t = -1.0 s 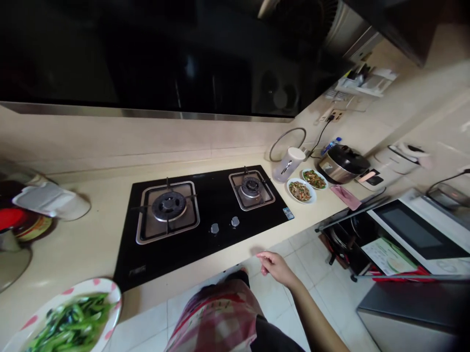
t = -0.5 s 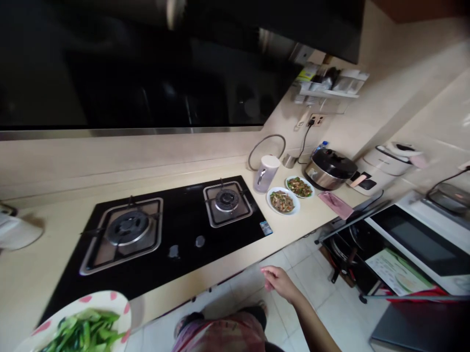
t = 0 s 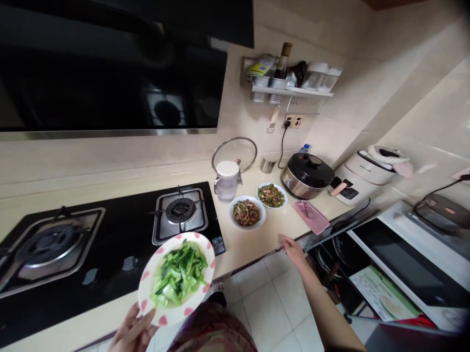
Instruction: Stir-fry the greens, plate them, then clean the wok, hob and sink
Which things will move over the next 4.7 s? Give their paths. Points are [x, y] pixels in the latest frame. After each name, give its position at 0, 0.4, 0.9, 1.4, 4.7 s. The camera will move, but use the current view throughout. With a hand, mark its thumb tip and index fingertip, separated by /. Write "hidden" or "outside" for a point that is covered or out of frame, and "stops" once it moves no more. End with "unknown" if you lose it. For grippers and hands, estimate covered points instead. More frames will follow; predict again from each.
pink-spotted plate of stir-fried greens: [177, 277] [239, 233] [269, 220] [289, 219] hidden
left hand: [153, 313]/[150, 303] [224, 243]/[219, 242] [263, 231]/[254, 230] [284, 227]/[276, 227] unknown
right hand: [283, 240]/[280, 240] [278, 209]/[278, 209] [274, 199]/[272, 198] [302, 208]/[297, 211] unknown

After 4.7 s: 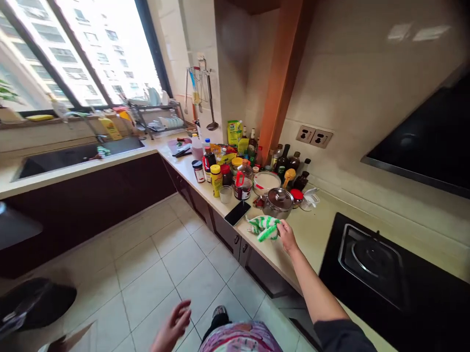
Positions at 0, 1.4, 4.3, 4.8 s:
green and white striped cloth: [264, 228] [293, 283] hidden [89, 165]
left hand: [199, 296]/[199, 294] [294, 273]/[287, 277] [96, 235]/[101, 236] [84, 168]/[87, 168]
right hand: [275, 224]/[275, 228] [302, 284]/[301, 291] unknown

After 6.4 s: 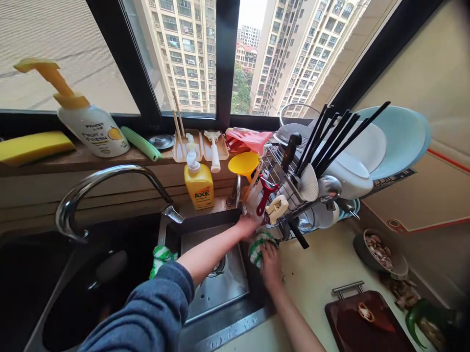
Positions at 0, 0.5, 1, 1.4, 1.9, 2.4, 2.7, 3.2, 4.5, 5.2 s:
green and white striped cloth: [260, 248] [251, 218] [259, 335] outside [298, 280] outside outside outside [92, 268] [89, 280]
round metal sink stopper: [226, 270] [226, 270] [223, 287] [237, 256] [248, 232] [255, 217] stops
left hand: [249, 240]/[261, 222] [213, 251]/[217, 243] [234, 287]/[238, 281] [212, 265]/[210, 260] [255, 220]/[258, 218] [81, 317]/[87, 300] outside outside [79, 252]/[86, 258] [112, 241]/[122, 245]
right hand: [266, 257]/[259, 245] [254, 226]/[248, 216] outside/[253, 334] outside [291, 292]/[288, 277] outside outside outside [84, 262]/[104, 253] [68, 269]/[88, 257]

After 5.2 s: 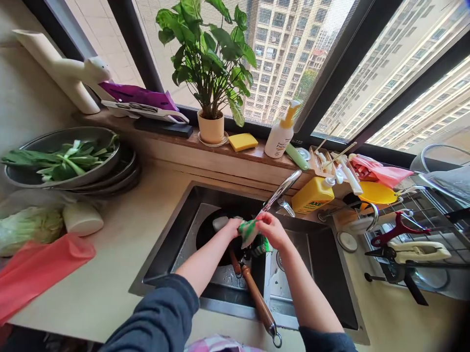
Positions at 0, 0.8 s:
green and white striped cloth: [248, 232] [257, 223]
left hand: [250, 211]/[253, 216] [262, 230]/[259, 223]
right hand: [256, 222]/[258, 219] [258, 211]/[260, 210]

